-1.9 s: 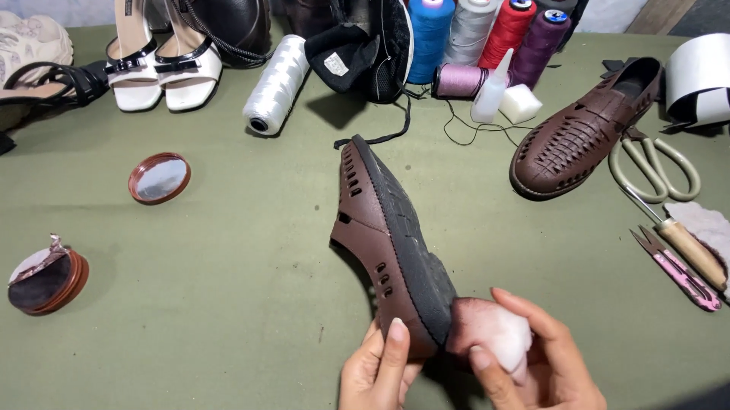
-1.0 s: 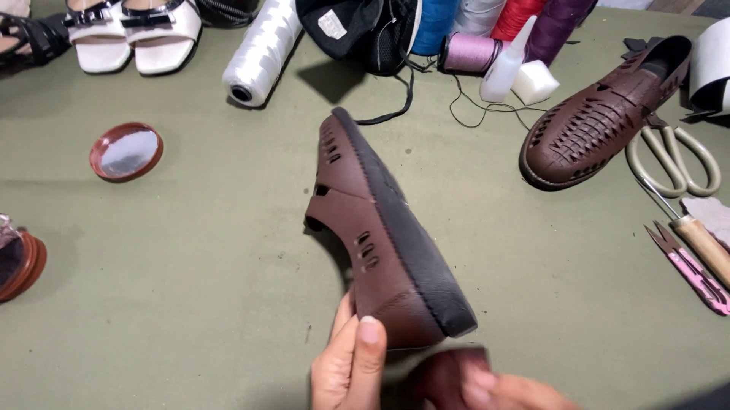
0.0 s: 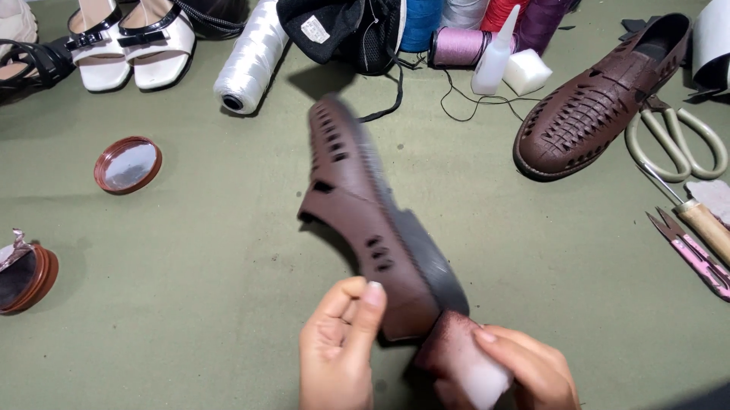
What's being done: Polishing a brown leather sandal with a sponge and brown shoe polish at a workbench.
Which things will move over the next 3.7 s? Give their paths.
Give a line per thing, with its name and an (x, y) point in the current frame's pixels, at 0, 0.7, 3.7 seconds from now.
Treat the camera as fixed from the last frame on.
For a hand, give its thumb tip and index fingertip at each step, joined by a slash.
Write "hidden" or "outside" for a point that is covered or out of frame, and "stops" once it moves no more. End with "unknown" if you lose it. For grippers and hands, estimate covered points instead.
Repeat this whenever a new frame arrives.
brown leather sandal: (371, 228) (341, 231) (334, 219)
polish-stained white sponge: (462, 360) (410, 363) (248, 381)
left hand: (376, 292)/(376, 307) (308, 322)/(299, 275) unknown
right hand: (435, 378)/(479, 333) (385, 351)/(414, 336) (243, 395)/outside

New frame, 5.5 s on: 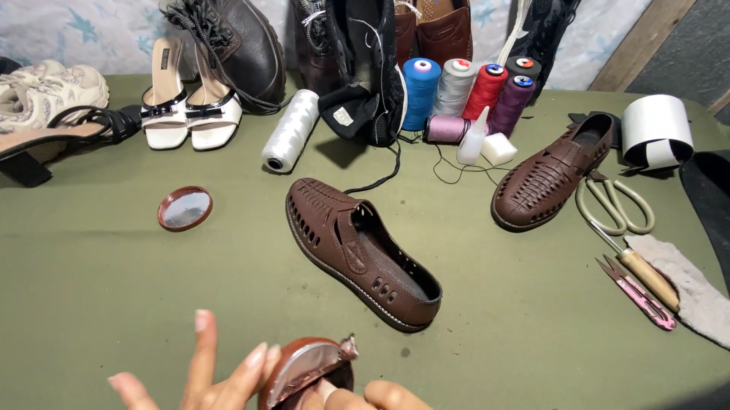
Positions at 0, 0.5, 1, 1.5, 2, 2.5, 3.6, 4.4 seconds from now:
brown leather sandal: (359, 254) (359, 254) (359, 254) (356, 244) (308, 273) (331, 283) (359, 286) (313, 305)
polish-stained white sponge: (319, 394) (459, 381) (493, 378) (520, 376) (463, 384) (415, 399) (467, 359) (418, 372)
open shoe polish tin with foil: (306, 374) (119, 313) (98, 307) stops
left hand: (311, 382)/(268, 353) (171, 326)/(56, 299) (284, 326)/(244, 274) (449, 299)/(430, 305) (292, 326)/(285, 278) (333, 343)/(338, 291) (404, 366)/(414, 325) (287, 351)/(331, 336)
right hand: outside (481, 404)/(467, 363) unknown

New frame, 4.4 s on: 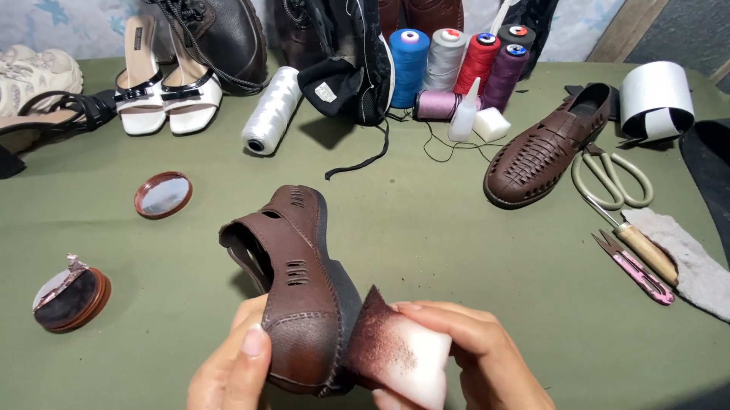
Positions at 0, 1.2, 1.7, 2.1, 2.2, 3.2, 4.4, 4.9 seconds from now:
brown leather sandal: (293, 287) (317, 288) (315, 285) (318, 284) (320, 283) (347, 257) (340, 254) (340, 252)
polish-stained white sponge: (398, 351) (450, 336) (394, 358) (395, 362) (392, 364) (409, 335) (400, 351) (380, 369)
left hand: (262, 334)/(312, 318) (294, 321)/(318, 365) (297, 325)/(322, 363) (308, 327)/(316, 366) (310, 326)/(307, 367) (363, 263)/(372, 245) (349, 251)/(365, 240) (351, 250)/(366, 238)
right hand: (373, 391)/(408, 309) (422, 348)/(430, 302) (365, 357)/(372, 358) (416, 337)/(373, 340) (396, 358)/(410, 335) (398, 342)/(406, 321) (392, 371)/(389, 337) (389, 372)/(389, 338)

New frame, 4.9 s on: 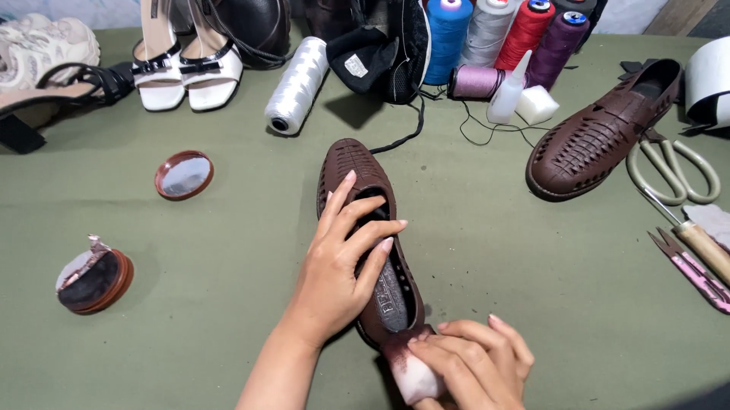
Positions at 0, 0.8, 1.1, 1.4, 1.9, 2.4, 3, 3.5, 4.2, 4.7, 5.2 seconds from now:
brown leather sandal: (371, 241) (373, 230) (380, 231) (375, 228) (376, 227) (373, 224) (373, 222) (383, 210) (361, 188) stops
polish-stained white sponge: (412, 367) (462, 311) (464, 309) (451, 324) (477, 298) (443, 315) (429, 297) (467, 243) (399, 276) (391, 305) (417, 272)
left hand: (385, 240)/(401, 228) (403, 226)/(409, 202) (405, 224)/(410, 187) (403, 225)/(410, 186) (401, 225)/(406, 185) (326, 193)/(304, 177) (311, 190)/(306, 183) (326, 194)/(369, 212) (328, 187)/(345, 185) (330, 185)/(357, 193) (326, 185)/(357, 193)
right hand: (421, 370)/(422, 335) (443, 305)/(458, 295) (436, 309)/(450, 303) (437, 310)/(451, 304) (452, 301)/(469, 291) (430, 311)/(443, 292) (424, 315)/(425, 291) (436, 255)/(438, 259) (388, 281)/(398, 257) (385, 293)/(384, 281) (405, 275)/(412, 250)

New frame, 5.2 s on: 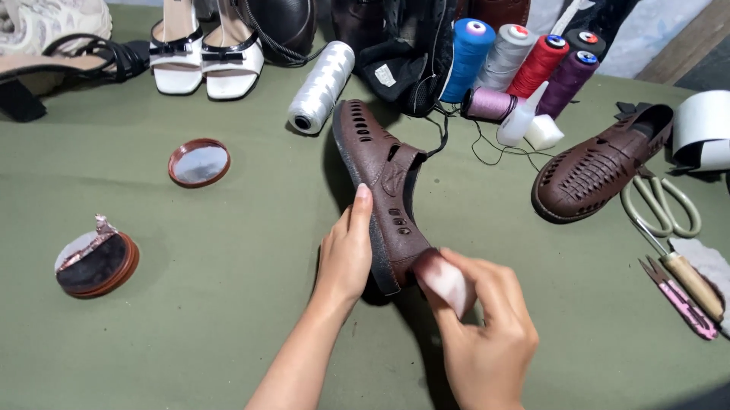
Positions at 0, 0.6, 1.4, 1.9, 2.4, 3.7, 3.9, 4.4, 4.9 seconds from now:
brown leather sandal: (382, 196) (390, 199) (390, 200) (392, 199) (391, 200) (382, 187) (389, 190) (382, 180) (377, 178)
polish-stained white sponge: (443, 280) (450, 303) (447, 279) (456, 287) (449, 304) (397, 195) (418, 259) (391, 199) (384, 182)
left hand: (360, 188)/(380, 199) (363, 189)/(345, 168) (367, 188)/(334, 160) (365, 188)/(336, 157) (364, 191)/(338, 159) (357, 192)/(341, 162) stops
right hand: (430, 282)/(440, 259) (437, 289)/(441, 282) (439, 278)/(443, 259) (447, 285)/(452, 268) (425, 296)/(449, 280) (383, 202)/(388, 191) (400, 260)/(403, 247) (382, 207)/(387, 197) (379, 193)/(383, 179)

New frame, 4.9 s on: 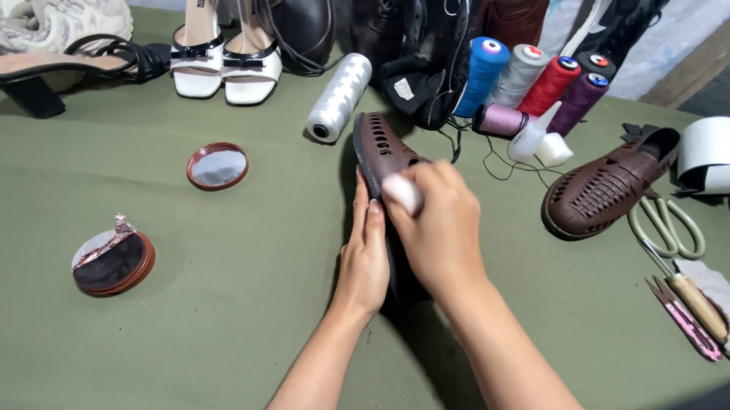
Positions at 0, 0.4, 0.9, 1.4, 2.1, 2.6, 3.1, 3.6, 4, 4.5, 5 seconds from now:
brown leather sandal: (390, 188) (401, 199) (396, 206) (396, 212) (397, 199) (388, 212) (390, 208) (396, 209) (397, 202) (402, 203) (404, 206)
polish-stained white sponge: (400, 192) (427, 267) (408, 173) (422, 213) (432, 285) (477, 288) (440, 298) (475, 285) (447, 309) stops
left hand: (372, 206)/(359, 172) (374, 203)/(361, 169) (372, 205)/(360, 171) (369, 207)/(358, 174) (367, 208)/(360, 178) (346, 200)/(391, 192) (346, 195)/(400, 184) (365, 202)/(364, 171) (374, 202)/(359, 164) (377, 205)/(362, 167) (380, 205)/(366, 169)
right hand: (396, 203)/(400, 189) (411, 268)/(414, 254) (399, 182)/(400, 173) (408, 217)/(413, 207) (418, 299)/(427, 269) (460, 290)/(477, 269) (416, 277)/(444, 271) (450, 267)/(467, 262) (447, 284)/(450, 278) (443, 286)/(445, 281) (443, 289)/(444, 285)

